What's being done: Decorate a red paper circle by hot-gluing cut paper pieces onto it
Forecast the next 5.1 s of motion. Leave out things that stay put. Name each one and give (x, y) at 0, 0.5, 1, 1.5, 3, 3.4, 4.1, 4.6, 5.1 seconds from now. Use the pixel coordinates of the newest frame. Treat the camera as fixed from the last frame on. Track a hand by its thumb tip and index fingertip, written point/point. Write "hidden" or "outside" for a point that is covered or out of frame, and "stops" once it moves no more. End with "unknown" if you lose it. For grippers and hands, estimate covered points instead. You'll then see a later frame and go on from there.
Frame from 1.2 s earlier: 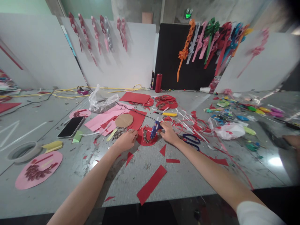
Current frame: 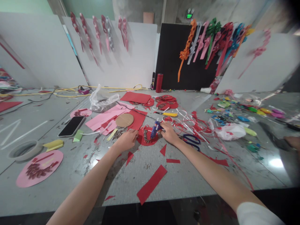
blue hot glue gun: (156, 128) (157, 128) (157, 127) (163, 122) stops
small brown cut piece: hidden hidden (137, 130) (145, 133) hidden hidden hidden hidden hidden
left hand: (136, 136)/(138, 138) (136, 136)/(137, 138) (137, 131)/(138, 134) (143, 135)/(145, 136) (148, 141)/(152, 142) (145, 141)/(153, 140) (143, 142)/(153, 142) stops
right hand: (160, 130)/(158, 128) (161, 129)/(158, 127) (161, 129)/(158, 126) (163, 125)/(165, 125) stops

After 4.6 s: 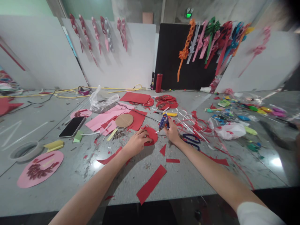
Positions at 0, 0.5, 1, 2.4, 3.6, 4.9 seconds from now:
blue hot glue gun: (164, 121) (164, 121) (164, 121) (163, 121) (163, 121) (162, 113)
left hand: (142, 141)/(152, 141) (143, 142)/(153, 142) (142, 142)/(153, 142) (143, 141)/(154, 142) outside (132, 132)/(138, 132)
right hand: (164, 125)/(164, 124) (163, 125)/(164, 124) (163, 125)/(164, 124) (163, 125)/(164, 125) (163, 125)/(164, 124) (158, 118)/(164, 118)

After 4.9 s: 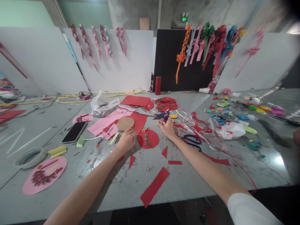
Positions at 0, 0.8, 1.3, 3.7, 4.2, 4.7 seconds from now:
left hand: (133, 136)/(140, 135) (159, 122)/(160, 122) (161, 122)/(163, 121) unknown

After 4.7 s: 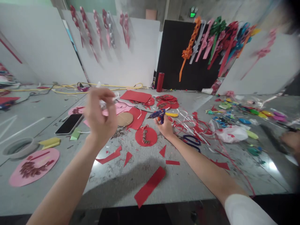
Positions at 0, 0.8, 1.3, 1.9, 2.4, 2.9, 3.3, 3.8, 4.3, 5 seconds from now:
blue hot glue gun: (158, 114) (152, 118) (152, 118) stops
left hand: (117, 103)/(117, 96) (124, 128)/(124, 127) (124, 128)/(124, 129) (125, 127)/(125, 129) (126, 128)/(126, 130) (127, 128)/(131, 126) (131, 132)/(134, 132) stops
right hand: (155, 119)/(159, 119) (151, 123)/(156, 120) (154, 122)/(156, 117) (154, 122)/(155, 118) (154, 122)/(155, 119) (155, 122)/(154, 119) (155, 122)/(154, 118) stops

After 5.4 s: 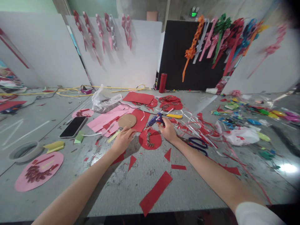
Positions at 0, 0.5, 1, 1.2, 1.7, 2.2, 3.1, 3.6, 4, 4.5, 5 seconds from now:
left hand: (135, 133)/(136, 133) (141, 129)/(143, 130) (143, 131)/(144, 133) (143, 131)/(145, 133) (143, 131)/(145, 133) (143, 132)/(146, 135) (139, 134)/(147, 134) (145, 132)/(146, 133) (144, 132)/(146, 133) (132, 129)/(133, 130) (125, 135)/(124, 135)

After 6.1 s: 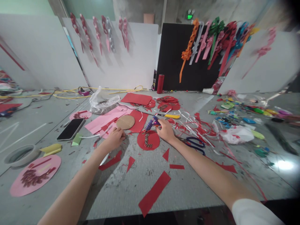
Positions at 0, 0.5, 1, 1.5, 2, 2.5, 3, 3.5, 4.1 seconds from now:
small brown cut piece: hidden hidden hidden hidden hidden hidden (136, 135) (138, 134) (143, 133)
left hand: (123, 137)/(124, 138) (126, 134)/(127, 136) (132, 136)/(134, 138) (134, 137)/(136, 138) (134, 137)/(136, 138) (134, 137)/(136, 138) (135, 136)/(136, 138) (138, 134)/(139, 136) (142, 134)/(143, 136)

